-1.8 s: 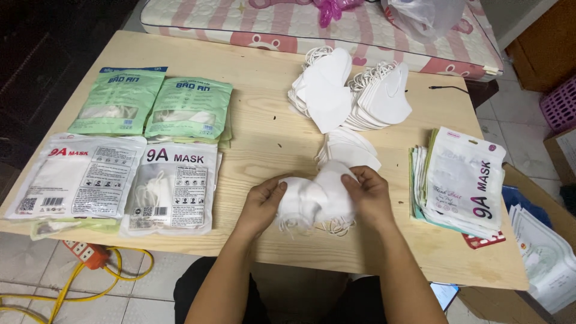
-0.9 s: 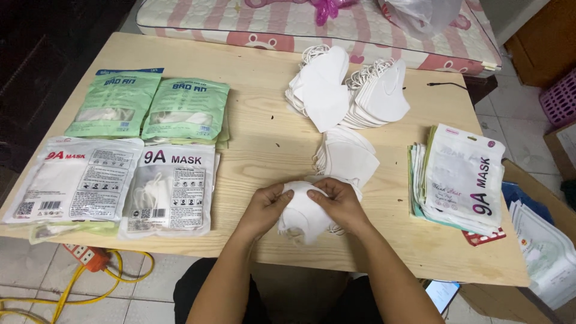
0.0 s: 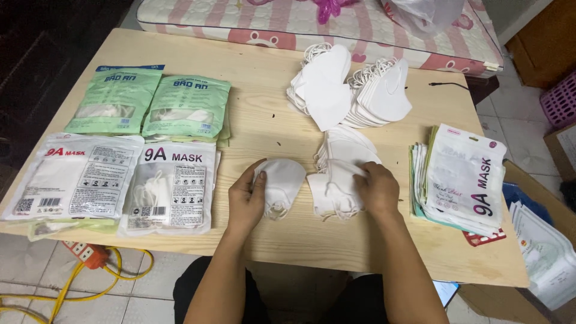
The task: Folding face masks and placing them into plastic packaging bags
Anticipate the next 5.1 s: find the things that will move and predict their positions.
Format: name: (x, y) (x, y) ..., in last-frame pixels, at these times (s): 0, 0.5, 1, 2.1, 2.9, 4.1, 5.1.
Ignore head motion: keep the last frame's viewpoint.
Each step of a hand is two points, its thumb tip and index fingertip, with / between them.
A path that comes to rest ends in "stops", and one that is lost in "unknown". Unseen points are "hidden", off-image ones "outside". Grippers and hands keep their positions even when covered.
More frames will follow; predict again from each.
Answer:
stack of white face masks: (282, 184) (287, 190) (284, 189) (303, 207) (289, 193) (304, 210) (289, 193)
white folded face mask: (345, 183) (344, 180) (346, 164) hidden hidden hidden hidden
white folded face mask: hidden hidden (336, 185) (336, 185) (340, 188) (312, 213) hidden
white folded face mask: hidden hidden hidden hidden hidden (353, 175) (341, 191)
left hand: (262, 173)/(265, 160) (273, 179)/(278, 168) (273, 179)/(278, 169) (297, 199)/(306, 187) (275, 182)/(262, 152) (292, 189)/(299, 188) (277, 180)/(282, 178)
right hand: (356, 178)/(362, 168) (358, 171)/(360, 162) (368, 166)/(367, 162) (314, 202)/(314, 191) (351, 176)/(355, 166) (317, 193)/(318, 186) (357, 179)/(361, 173)

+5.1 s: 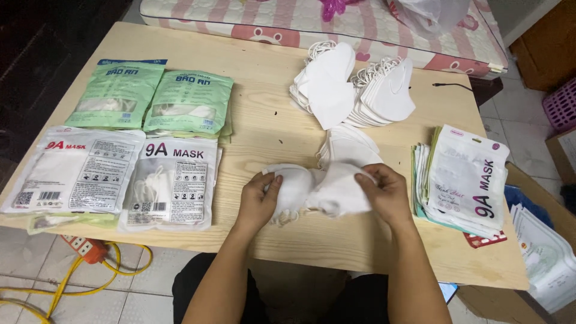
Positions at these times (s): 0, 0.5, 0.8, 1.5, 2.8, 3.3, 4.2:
stack of white face masks: (290, 191) (307, 205) (302, 192) (286, 185) (300, 200) (290, 201) (306, 206)
white folded face mask: (342, 190) (314, 206) hidden hidden hidden hidden hidden
white folded face mask: hidden hidden hidden (349, 148) (345, 175) (328, 203) hidden
left hand: (278, 178)/(284, 176) (295, 188)/(302, 188) (278, 178)/(282, 178) (269, 175)/(273, 172) (286, 185)/(290, 182) (288, 185)/(293, 183) (297, 195)/(303, 188)
right hand: (359, 178)/(363, 173) (320, 189)/(322, 184) (326, 184)/(333, 175) (354, 181)/(350, 171) (354, 172)/(361, 167) (338, 191)/(345, 184) (355, 170)/(377, 147)

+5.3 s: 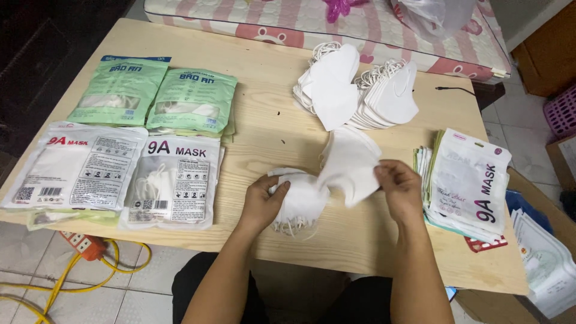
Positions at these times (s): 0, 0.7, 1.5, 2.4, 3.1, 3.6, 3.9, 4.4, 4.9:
stack of white face masks: (299, 199) (298, 195) (301, 195) (313, 196) (307, 200) (299, 206) (288, 211) (288, 214) (292, 214)
left hand: (286, 184)/(288, 181) (278, 177)/(278, 172) (262, 162)/(285, 160) (257, 162)/(265, 159) (299, 196)/(297, 180) (280, 172)/(284, 158) (270, 164)/(286, 178) (273, 163)/(287, 182) (277, 166)/(288, 183)
right hand: (378, 169)/(379, 163) (339, 194)/(324, 171) (297, 223)/(300, 186) (319, 193)/(318, 176) (319, 203)/(329, 168) (295, 212)/(302, 197) (299, 225)/(298, 203) (306, 214)/(305, 189) (307, 213)/(298, 205)

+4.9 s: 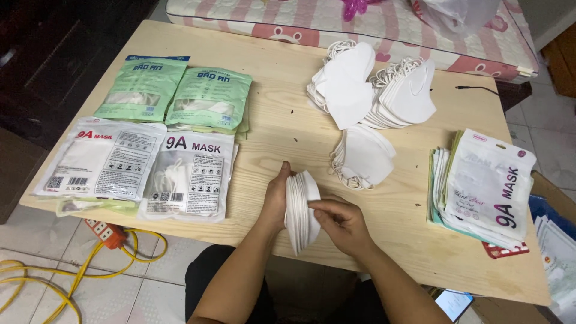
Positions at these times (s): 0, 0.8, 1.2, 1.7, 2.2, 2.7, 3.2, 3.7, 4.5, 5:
right hand: (316, 209)/(307, 201) (320, 212)/(308, 204) (320, 211)/(319, 188) (316, 213)/(314, 195) (312, 216)/(311, 198) (318, 213)/(321, 186) (318, 207)/(318, 180) (318, 213)/(317, 189) (317, 209)/(312, 196) (316, 212)/(311, 192)

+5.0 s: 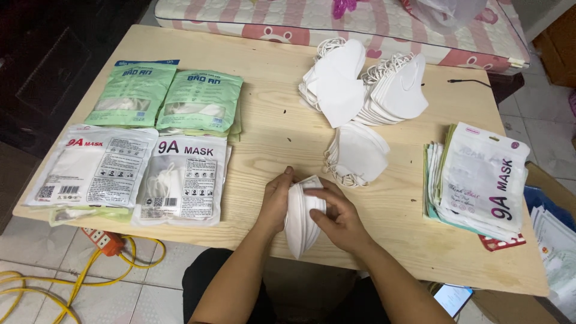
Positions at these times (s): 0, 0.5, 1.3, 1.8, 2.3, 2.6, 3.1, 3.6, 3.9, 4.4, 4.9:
stack of white face masks: (304, 215) (304, 216) (311, 207) (308, 179) (309, 200) (309, 207) (278, 170) (263, 166) (264, 161) (253, 155) (240, 150)
white 9A MASK plastic bag: (484, 178) (484, 178) (484, 178) (484, 178) (484, 178) (484, 178) (484, 178) (484, 178) (484, 178) (487, 166) (366, 231)
white folded face mask: hidden hidden hidden (320, 220) (320, 220) (316, 212) (310, 200) (354, 166) (360, 153) stops
left hand: (291, 165)/(300, 180) (292, 166)/(300, 181) (295, 170)/(297, 171) (305, 200)/(303, 177) (304, 223)/(302, 194) (305, 217)/(305, 201) (288, 190)/(277, 174) (272, 185)/(257, 162) (271, 182)/(265, 167) (258, 170)/(249, 158) (249, 167)/(240, 161)
right hand: (310, 211)/(305, 192) (310, 213)/(309, 184) (320, 206)/(329, 169) (327, 191)/(331, 170) (322, 212)/(332, 185) (321, 217)/(334, 192) (313, 218)/(326, 184) (353, 181)/(347, 181) (431, 173)/(439, 154) (487, 215)/(482, 215) (333, 202)/(333, 167)

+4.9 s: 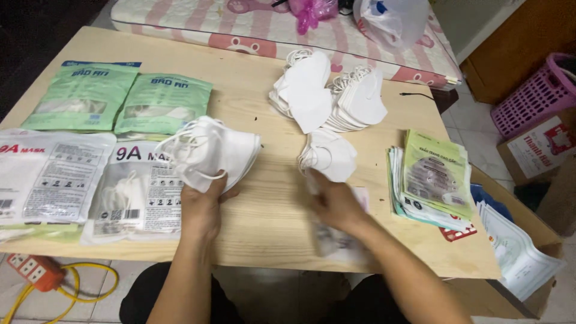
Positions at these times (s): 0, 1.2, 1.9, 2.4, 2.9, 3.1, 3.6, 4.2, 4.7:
stack of white face masks: (214, 155) (382, 182) (315, 201) (315, 209) (298, 211) (309, 225) (306, 256) (317, 221) (323, 216)
white 9A MASK plastic bag: (344, 229) (277, 204) (255, 200) (265, 190) (293, 208) (306, 224) (314, 256) (324, 217) (330, 211)
left hand: (224, 172)/(214, 166) (307, 233)/(309, 207) (280, 200)/(282, 191) (294, 213)/(295, 192) (329, 249)/(336, 228) (342, 274)/(354, 251) (307, 231)/(309, 223) (301, 201)/(297, 196) (302, 210)/(296, 193)
right hand: (311, 204)/(308, 170) (386, 184)/(384, 170) (324, 210)/(327, 192) (312, 216)/(314, 207) (310, 224)/(309, 215) (312, 225)/(310, 217) (325, 225)/(320, 219) (340, 199)/(340, 188) (347, 189)/(349, 176)

